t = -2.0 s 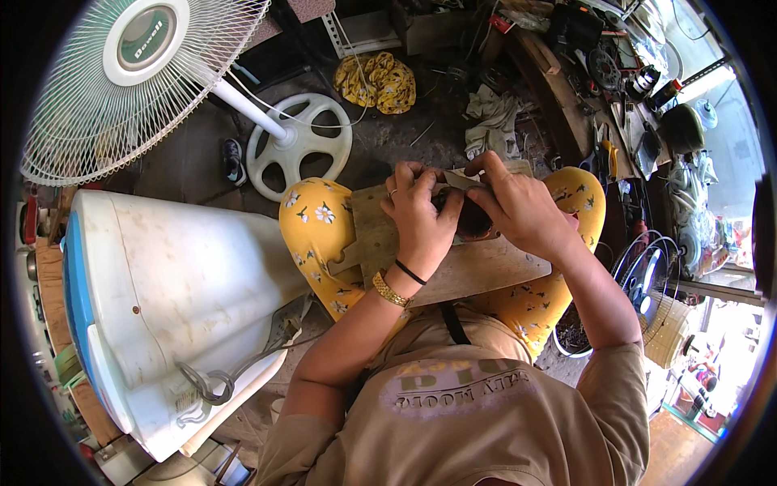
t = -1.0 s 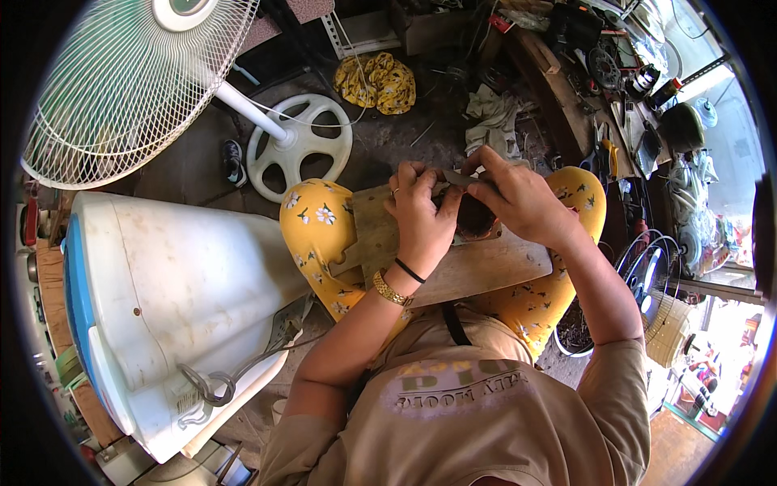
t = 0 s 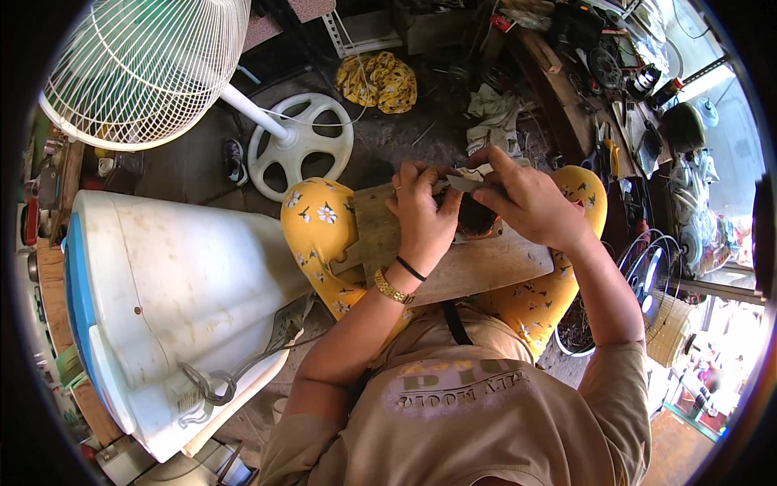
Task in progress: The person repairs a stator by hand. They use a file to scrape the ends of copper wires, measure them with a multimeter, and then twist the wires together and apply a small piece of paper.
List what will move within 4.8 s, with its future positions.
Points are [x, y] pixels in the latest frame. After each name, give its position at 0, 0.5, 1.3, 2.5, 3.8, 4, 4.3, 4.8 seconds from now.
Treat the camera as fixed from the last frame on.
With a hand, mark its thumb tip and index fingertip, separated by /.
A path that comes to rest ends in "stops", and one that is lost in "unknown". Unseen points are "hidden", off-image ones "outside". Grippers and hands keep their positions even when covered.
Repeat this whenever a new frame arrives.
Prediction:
long metal file blade with red handle: [469, 185] [475, 172] [483, 179] [471, 181] [464, 162] [466, 165] [463, 162] [471, 162]
right hand: [478, 190]/[480, 164] [485, 167]/[485, 148] [489, 187]/[490, 162] [483, 186]/[478, 160] [478, 170]/[475, 150] [469, 176]/[470, 154] [467, 177]/[469, 156] [471, 172]/[477, 153]

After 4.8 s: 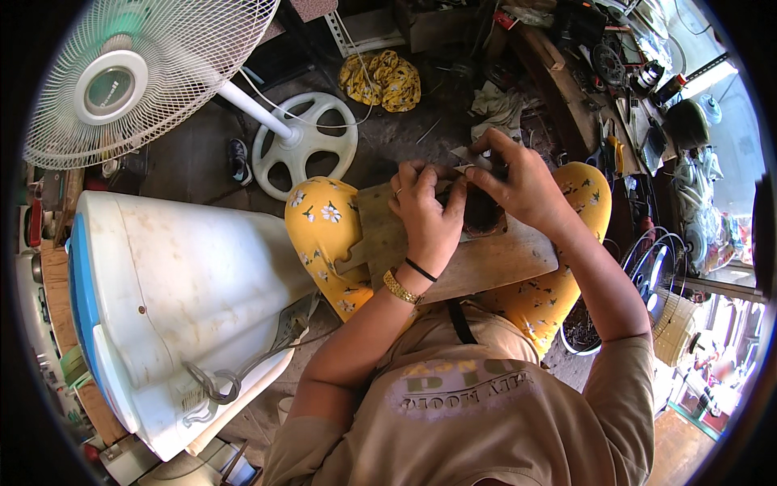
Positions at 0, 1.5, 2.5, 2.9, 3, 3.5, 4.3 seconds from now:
long metal file blade with red handle: [476, 159] [490, 177] [498, 151] [475, 174] [509, 143] [467, 176] [481, 138]
right hand: [476, 169]/[482, 150] [496, 187]/[501, 157] [493, 163]/[491, 146] [483, 169]/[482, 153] [490, 160]/[486, 144] [472, 187]/[469, 163] [486, 144]/[475, 130]

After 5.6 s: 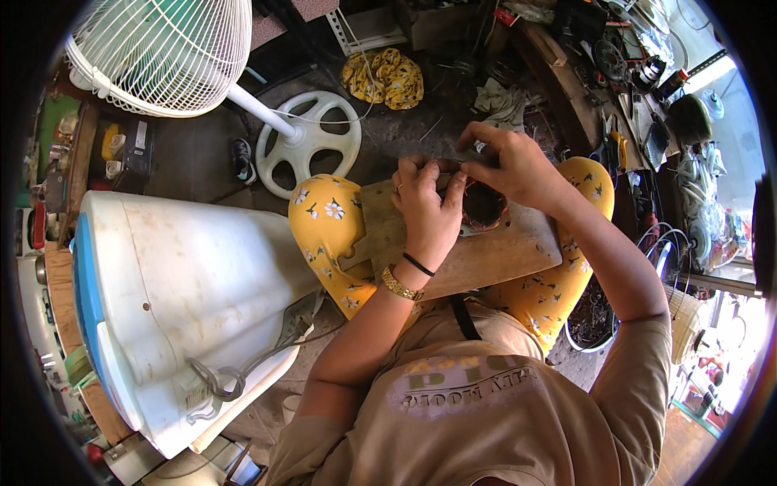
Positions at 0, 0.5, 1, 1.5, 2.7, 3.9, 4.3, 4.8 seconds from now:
long metal file blade with red handle: [461, 156] [619, 119] [652, 118] stops
round black motor cover: [609, 58] [609, 58] [609, 58] [597, 56] [606, 11] hidden hidden hidden
black plastic motor housing: [580, 18] [580, 18] [580, 18] [580, 18] [580, 18] outside outside [700, 204]
left hand: [462, 174]/[448, 169] [450, 182]/[442, 177] [412, 198]/[403, 182] [360, 184]/[352, 171] [320, 175]/[314, 166] [304, 175]/[300, 166] [300, 171]/[295, 164] [289, 166]/[289, 161]
right hand: [465, 170]/[464, 146] [602, 72]/[598, 53] [628, 119]/[637, 118] [590, 75]/[612, 55] [620, 14]/[625, 20] outside outside [709, 215]/[714, 211]

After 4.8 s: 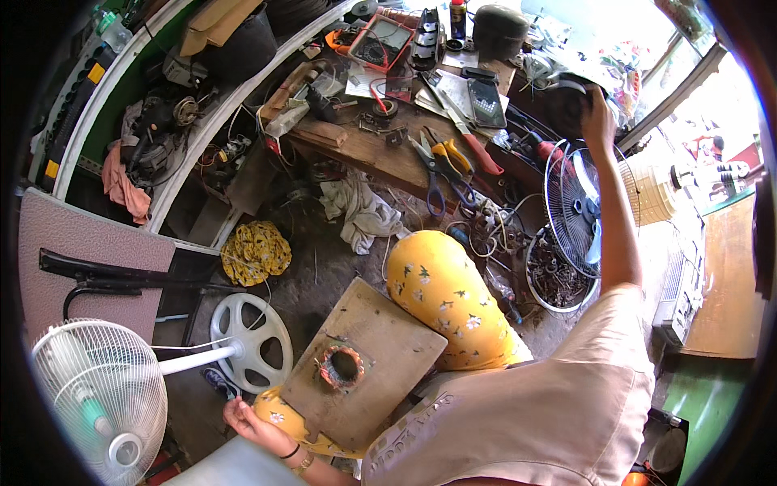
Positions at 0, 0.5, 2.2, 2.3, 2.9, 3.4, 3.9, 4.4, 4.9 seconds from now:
black plastic motor housing: [566, 106] [574, 185] hidden hidden hidden hidden hidden hidden hidden
analog multimeter in orange box: [381, 43] [381, 43] [342, 4] outside outside hidden [379, 171] [356, 182] [409, 161]
red and black test probes with leads: hidden hidden hidden hidden hidden [252, 169] [223, 227] [259, 227] [242, 278]
left hand: [238, 405]/[236, 400] [242, 410]/[239, 405] [221, 380]/[211, 375] [215, 356]/[200, 349] [206, 26]/[145, 26] [263, 135]/[278, 127] [231, 222]/[219, 191] [260, 210]/[254, 197] [237, 292]/[233, 283]
right hand: [584, 100]/[585, 89] [573, 163]/[575, 146] outside outside unknown

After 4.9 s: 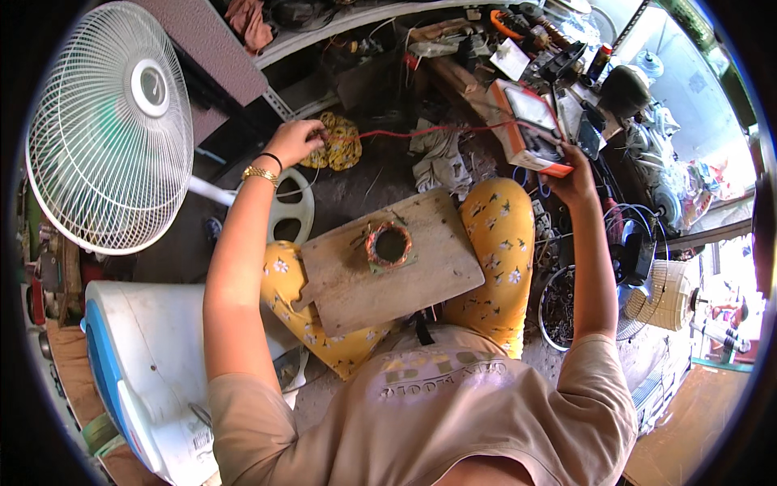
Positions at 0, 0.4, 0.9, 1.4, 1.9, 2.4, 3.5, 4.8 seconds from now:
analog multimeter in orange box: [529, 125] [469, 235] [455, 239] stops
red and black test probes with leads: [330, 136] [290, 152] [364, 99] [429, 64] [419, 15] [349, 85] [350, 84] [399, 184]
left hand: [319, 144]/[319, 135] [288, 141]/[285, 137] [363, 86]/[371, 78] [428, 135]/[435, 130] [389, 130]/[395, 103] [315, 73]/[314, 69] [310, 104]/[318, 96] [377, 209]/[369, 203]
right hand: [563, 143]/[548, 142] [507, 247]/[516, 205] [523, 163]/[520, 139] [427, 8]/[410, 18] [405, 8]/[403, 17] [363, 53]/[357, 43] [344, 90]/[343, 81] [402, 193]/[394, 184]

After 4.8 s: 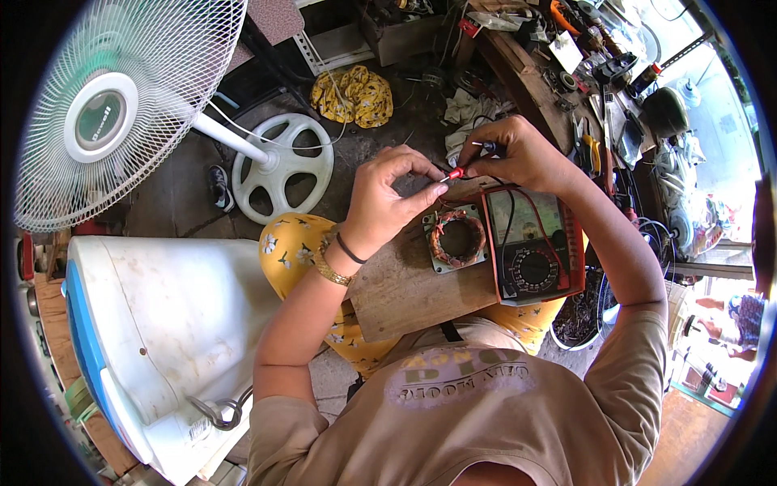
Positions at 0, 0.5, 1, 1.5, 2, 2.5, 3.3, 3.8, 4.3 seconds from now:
analog multimeter in orange box: [532, 242] [532, 242] [532, 242] [532, 242] [532, 242] [540, 228] [574, 10] [526, 23] [587, 27]
red and black test probes with leads: [469, 164] [453, 168] [443, 170] [449, 167] [503, 151] [521, 162] hidden hidden hidden
left hand: [440, 189]/[433, 181] [428, 180]/[421, 176] [422, 178]/[417, 174] [421, 178]/[415, 175] [426, 175]/[417, 148] [413, 170]/[410, 151] [397, 159]/[395, 146] [397, 165]/[396, 155] [360, 187]/[368, 200]
right hand: [471, 175]/[462, 162] [472, 188]/[460, 176] [457, 199]/[440, 195] [455, 189]/[436, 159] [502, 167]/[499, 148] [540, 178]/[526, 158] [595, 21]/[594, 31] [574, 31]/[574, 44] [613, 123]/[615, 113]

